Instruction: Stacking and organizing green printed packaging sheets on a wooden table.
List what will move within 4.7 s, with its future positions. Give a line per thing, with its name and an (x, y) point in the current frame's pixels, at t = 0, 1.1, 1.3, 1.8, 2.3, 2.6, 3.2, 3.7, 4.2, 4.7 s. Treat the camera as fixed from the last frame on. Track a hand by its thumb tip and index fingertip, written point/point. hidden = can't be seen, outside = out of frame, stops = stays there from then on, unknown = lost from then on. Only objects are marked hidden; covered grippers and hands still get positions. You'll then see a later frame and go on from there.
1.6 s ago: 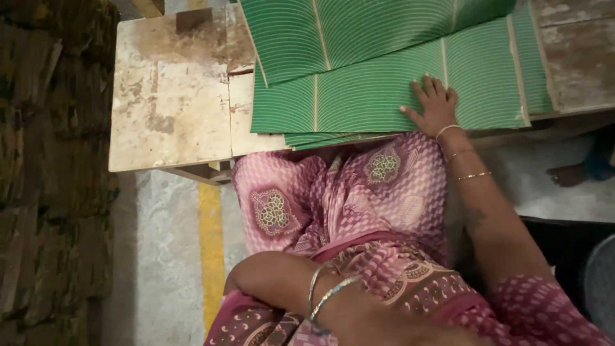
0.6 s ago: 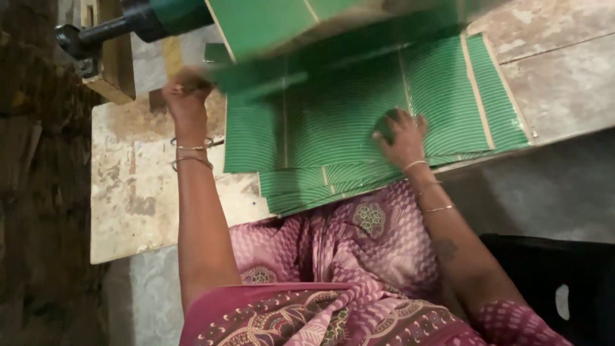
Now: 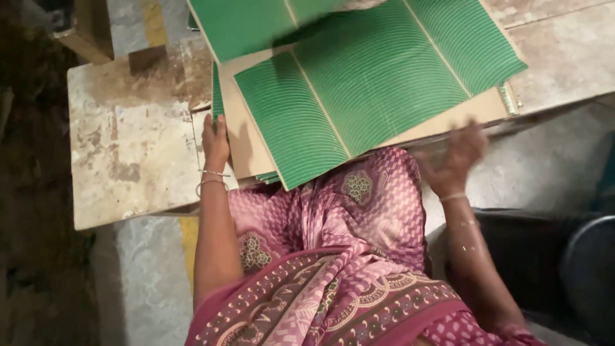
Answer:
stack of green printed sheets: (365, 96) (364, 77) (363, 76) (358, 86) (354, 72) (354, 72) (368, 62) (367, 84) (359, 80) (354, 75)
left hand: (221, 117)/(205, 113) (321, 189)/(273, 146) (311, 175)/(309, 169) (278, 174)/(218, 136) (245, 143)/(205, 123) (212, 97)/(197, 89) (211, 84)/(206, 82) (242, 159)/(236, 146) (320, 197)/(293, 132) (310, 175)/(288, 133)
right hand: (414, 153)/(455, 121) (366, 112)/(385, 76) (365, 115)/(376, 84) (367, 116)/(389, 74) (369, 118)/(376, 90) (375, 119)/(393, 75) (375, 118)/(383, 80) (372, 125)/(386, 79) (370, 128)/(383, 108) (373, 122)/(382, 88)

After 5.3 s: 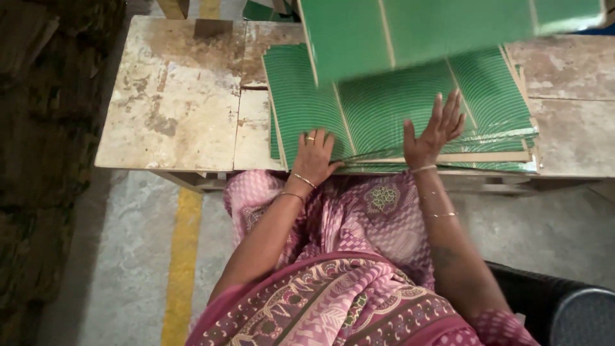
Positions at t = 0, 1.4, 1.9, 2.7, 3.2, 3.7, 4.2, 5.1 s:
stack of green printed sheets: (396, 108) (394, 101) (386, 127) (398, 130) (409, 105) (405, 130) (408, 102) (407, 104)
left hand: (343, 166)/(331, 137) (346, 162)/(322, 125) (264, 124)/(230, 116) (251, 112)/(264, 115) (300, 122)/(279, 105) (272, 123)/(267, 113) (327, 176)/(287, 126) (345, 177)/(317, 126)
right hand: (403, 116)/(431, 93) (386, 138)/(398, 128) (557, 130)/(567, 132) (541, 137)/(573, 139) (424, 131)/(451, 115) (553, 119)/(546, 130) (467, 121)/(508, 107) (410, 147)/(425, 145)

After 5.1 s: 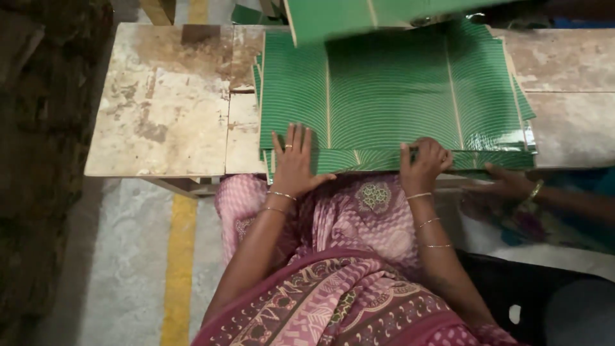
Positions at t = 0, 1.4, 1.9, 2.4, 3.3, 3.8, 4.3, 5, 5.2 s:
stack of green printed sheets: (392, 101) (597, 111) (597, 111) (597, 111) (597, 111) (597, 111) hidden hidden hidden
stack of green printed sheets: hidden (417, 101) (478, 107) (410, 99) (438, 101) (456, 122) (418, 103) (398, 118) (391, 122)
left hand: (338, 176)/(307, 126) (275, 139)/(254, 130) (302, 126)/(323, 122) (291, 134)/(279, 130) (300, 135)/(300, 136) (294, 135)/(293, 135) (302, 144)/(273, 122) (264, 140)/(250, 155) (236, 124)/(235, 135)
right hand: (401, 144)/(415, 141) (373, 161)/(395, 133) (378, 161)/(408, 134) (389, 151)/(419, 131) (371, 146)/(391, 127) (414, 138)/(449, 130) (539, 159)/(556, 179) (497, 172)/(493, 169) (557, 160)/(566, 171)

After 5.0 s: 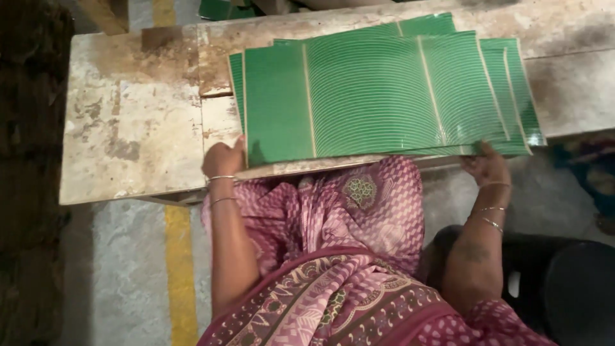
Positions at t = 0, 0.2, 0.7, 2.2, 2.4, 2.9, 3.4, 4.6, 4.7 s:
stack of green printed sheets: (380, 96) (373, 101) (376, 125) (353, 107) (353, 107) (353, 107) (358, 99) (355, 90) (353, 92)
left hand: (243, 137)/(231, 154) (209, 124)/(212, 135) (197, 128)/(212, 133) (342, 170)/(314, 129) (340, 167)/(320, 133) (334, 170)/(315, 139) (338, 165)/(327, 127) (338, 156)/(323, 138) (339, 158)/(325, 139)
right hand: (488, 139)/(483, 137) (548, 119)/(559, 129) (550, 89)/(539, 96) (359, 127)/(390, 95) (360, 121)/(386, 92) (360, 134)/(373, 117) (348, 129)/(358, 102) (353, 128)/(366, 112) (352, 125)/(369, 98)

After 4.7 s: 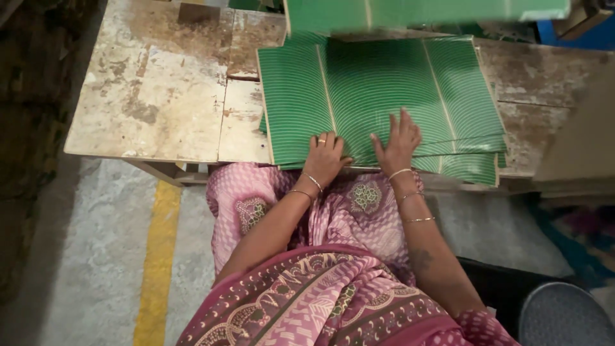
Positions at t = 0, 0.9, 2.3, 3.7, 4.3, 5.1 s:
left hand: (351, 162)/(342, 142) (352, 163)/(360, 146) (358, 166)/(350, 129) stops
right hand: (371, 133)/(393, 113) (378, 125)/(409, 101) (372, 137)/(379, 115) (371, 134)/(397, 104) (378, 139)/(380, 129) (383, 134)/(388, 124)

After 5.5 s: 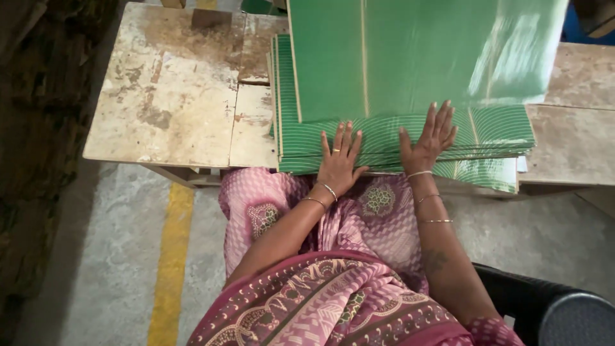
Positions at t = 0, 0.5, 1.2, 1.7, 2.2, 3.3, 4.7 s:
right hand: (399, 126)/(434, 102) (383, 144)/(388, 121) (382, 136)/(392, 115) (386, 133)/(414, 103) (381, 139)/(391, 114) (391, 126)/(418, 102) (393, 11)/(416, 3)

